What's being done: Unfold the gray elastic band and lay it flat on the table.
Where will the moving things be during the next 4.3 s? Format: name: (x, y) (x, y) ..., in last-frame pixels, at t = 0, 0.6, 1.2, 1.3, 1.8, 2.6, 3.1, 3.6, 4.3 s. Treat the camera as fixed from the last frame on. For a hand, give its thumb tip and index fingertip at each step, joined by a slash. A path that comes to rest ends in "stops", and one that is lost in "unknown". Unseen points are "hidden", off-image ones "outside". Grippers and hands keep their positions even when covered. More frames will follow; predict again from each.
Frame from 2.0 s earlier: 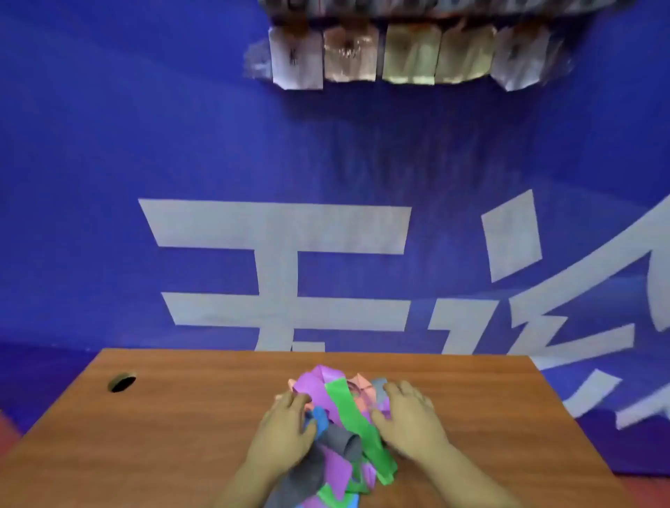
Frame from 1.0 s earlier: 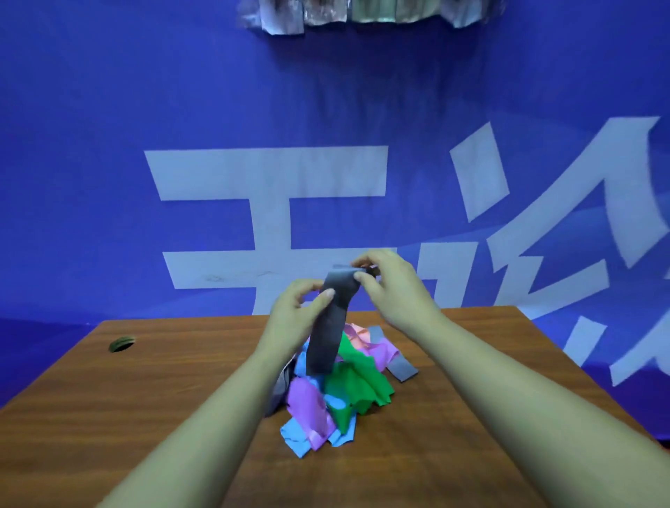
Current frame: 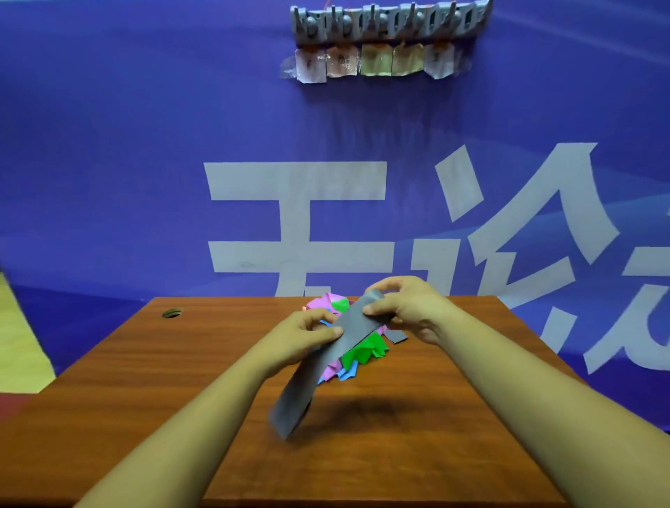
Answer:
gray elastic band: (322, 360) (331, 353) (312, 415) (308, 422) (302, 427) stops
gray elastic band: (293, 348) (293, 348) (293, 348) (293, 348) (293, 348) (293, 351) (278, 304) (298, 372) (308, 402)
left hand: (343, 329)/(341, 334) (289, 409)/(289, 401) (244, 407)/(244, 397) (237, 411)/(242, 404) (229, 426)/(232, 421) (282, 349)/(290, 339) (271, 303)/(270, 300) (283, 342)/(285, 338) (279, 434)/(276, 414)
right hand: (364, 313)/(364, 297) (376, 306)/(372, 287) (381, 400)/(377, 387) (377, 409)/(374, 391) (372, 424)/(366, 416) (302, 352)/(304, 349) (297, 292)/(285, 287) (292, 390)/(298, 348) (332, 408)/(326, 384)

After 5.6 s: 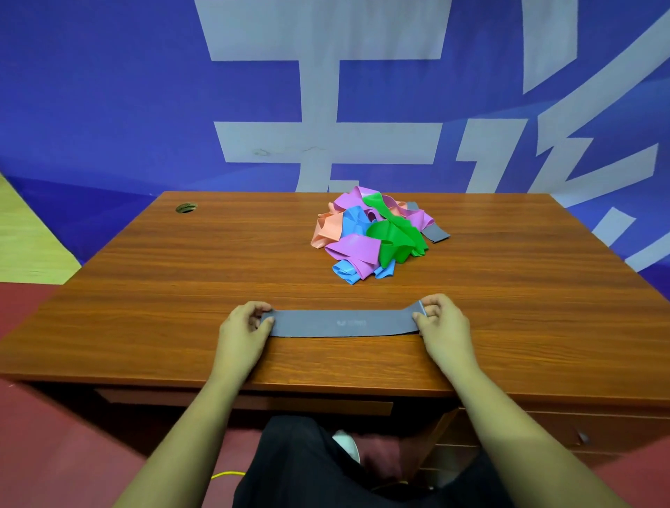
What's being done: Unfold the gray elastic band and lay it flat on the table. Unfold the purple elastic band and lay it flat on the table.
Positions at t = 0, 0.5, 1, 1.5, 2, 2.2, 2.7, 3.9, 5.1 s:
purple elastic band: (355, 251) (355, 251) (355, 251) (364, 248) (360, 204) (360, 233) (395, 236) (347, 361) (356, 357)
left hand: (270, 320)/(271, 309) (275, 314)/(273, 304) (350, 243)/(353, 230) (353, 237)/(363, 229) (360, 184)/(366, 184) (375, 191)/(379, 195) (392, 290)/(395, 271) (272, 352)/(272, 353) (338, 275)/(335, 256)
right hand: (416, 314)/(418, 306) (414, 315)/(417, 301) (380, 269)/(386, 261) (375, 240)/(380, 244) (388, 181)/(385, 180) (386, 175)/(388, 181) (419, 158)/(419, 168) (425, 353)/(424, 335) (380, 280)/(382, 268)

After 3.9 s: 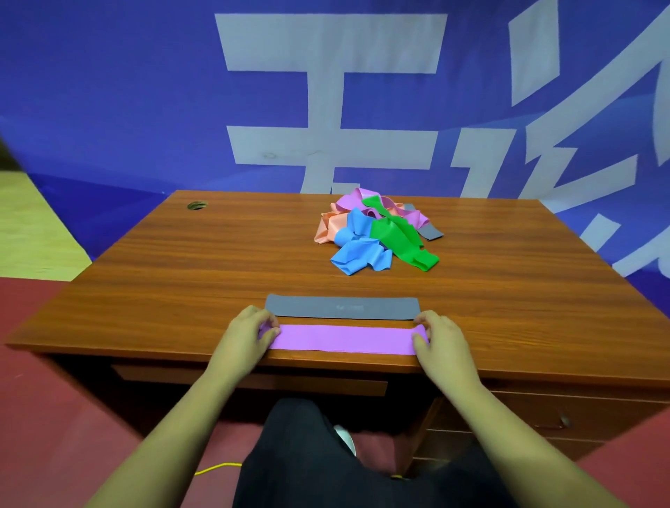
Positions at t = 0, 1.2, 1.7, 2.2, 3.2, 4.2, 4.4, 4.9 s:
blue elastic band: (360, 256) (360, 256) (357, 232) (395, 195) (412, 218) (429, 231) (435, 226) (433, 224)
left hand: (277, 332)/(277, 332) (339, 267)/(336, 250) (343, 248)/(339, 229) (378, 202)/(385, 190) (392, 194)/(398, 196) (413, 215)/(411, 179) (401, 204)/(413, 187) (413, 202)/(419, 194)
right hand: (417, 335)/(416, 319) (377, 271)/(380, 261) (390, 235)/(388, 238) (405, 148)/(398, 155) (407, 206)/(390, 219) (432, 209)/(431, 207) (434, 201)/(434, 198) (423, 194)/(422, 192)

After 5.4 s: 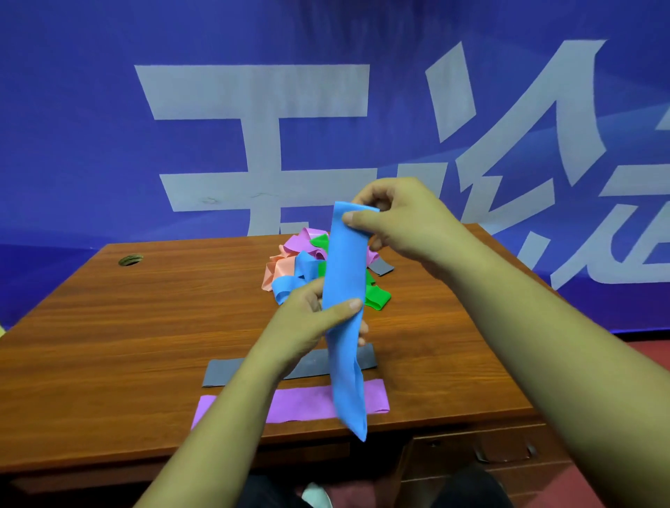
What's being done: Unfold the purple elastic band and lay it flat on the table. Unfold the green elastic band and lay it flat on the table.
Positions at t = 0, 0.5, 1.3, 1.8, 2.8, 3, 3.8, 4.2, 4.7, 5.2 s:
blue elastic band: (344, 314) (336, 298) (297, 331) (269, 332) stops
green elastic band: (376, 296) (376, 296) (376, 296) (376, 296) (368, 262) (371, 242) (378, 292) (377, 284) (390, 280) (415, 297)
left hand: (360, 302)/(359, 296) (286, 338)/(286, 340) (222, 331)/(220, 332) (243, 320)/(245, 312) (371, 280)/(368, 280) (360, 246)/(362, 245) (365, 183)/(367, 186) (371, 273)/(383, 267) (390, 324)/(390, 315) (362, 328)/(370, 327)
right hand: (348, 215)/(352, 217) (410, 238)/(410, 243) (360, 314)/(366, 314) (375, 305)/(374, 307) (375, 278)/(373, 275) (373, 242)/(374, 243) (379, 179)/(373, 183) (373, 209)/(371, 211) (392, 195)/(395, 194) (475, 241)/(479, 241)

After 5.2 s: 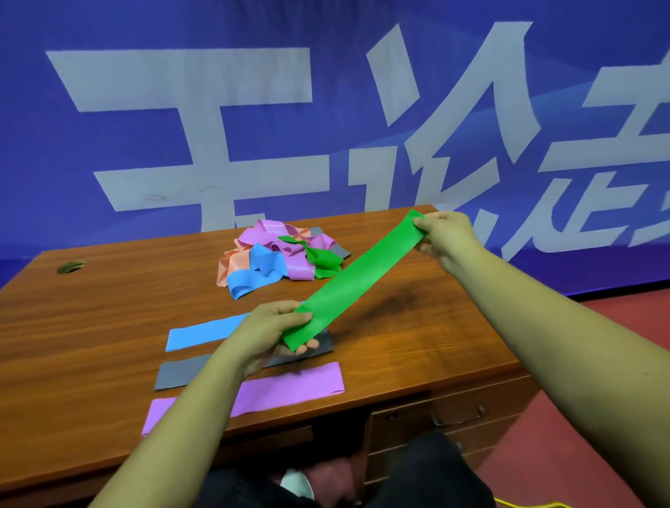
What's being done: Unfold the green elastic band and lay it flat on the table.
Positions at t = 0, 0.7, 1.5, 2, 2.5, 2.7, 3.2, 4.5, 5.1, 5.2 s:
green elastic band: (354, 280) (428, 337) (417, 346) stops
green elastic band: (317, 257) (317, 257) (317, 257) (317, 257) (313, 252) (325, 243) (340, 226) (362, 283) (370, 278) (371, 281)
left hand: (311, 315)/(319, 313) (362, 343)/(358, 330) (363, 334)/(364, 330) (301, 268)/(300, 256) (311, 264)/(304, 249) (316, 242)/(313, 235) (346, 217)/(348, 214) (348, 226)/(353, 221) (370, 232)/(373, 229) (382, 247)/(380, 240)
right hand: (415, 222)/(418, 221) (493, 314)/(502, 317) (466, 313)/(469, 306) (349, 273)/(351, 270) (332, 260)/(330, 259) (332, 232)/(332, 230) (370, 164)/(371, 166) (366, 211)/(377, 212) (366, 202)/(368, 205) (371, 195)/(376, 201)

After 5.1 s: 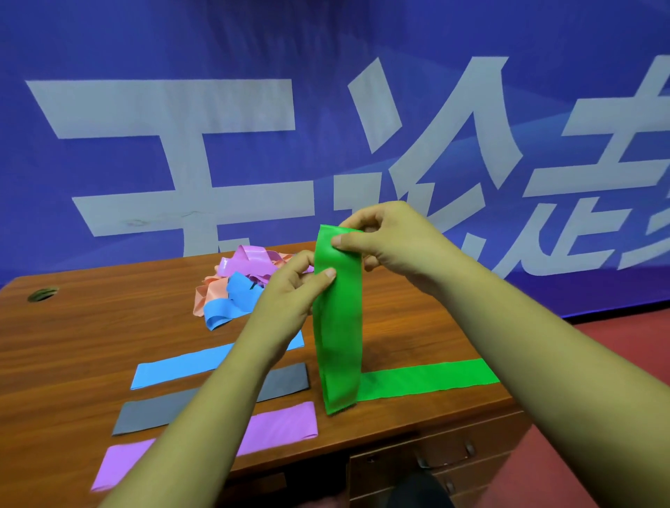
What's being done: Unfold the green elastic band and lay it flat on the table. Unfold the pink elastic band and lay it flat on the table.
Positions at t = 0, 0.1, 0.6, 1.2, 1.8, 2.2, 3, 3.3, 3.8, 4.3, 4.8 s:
green elastic band: (339, 317) (341, 319) (364, 317) (395, 355) (412, 381) (413, 376) (373, 380) stops
purple elastic band: (283, 295) (283, 295) (283, 295) (283, 295) (283, 295) (283, 295) (283, 295) (280, 292) (277, 252) (313, 276) (300, 271)
left hand: (337, 270)/(341, 266) (350, 285)/(350, 276) (367, 339)/(369, 349) (331, 374)/(338, 373) (335, 377)/(331, 382) (335, 375)/(335, 361) (264, 310)/(261, 305) (269, 299)/(265, 300) (263, 255)/(270, 254) (285, 210)/(290, 215) (286, 195)/(305, 222)
right hand: (333, 238)/(336, 241) (340, 230)/(345, 236) (398, 230)/(400, 239) (466, 317)/(467, 322) (488, 350)/(496, 356) (490, 357)/(498, 353) (321, 320)/(324, 311) (290, 306)/(294, 304) (284, 251)/(286, 251) (310, 191)/(306, 204) (309, 245)/(306, 247)

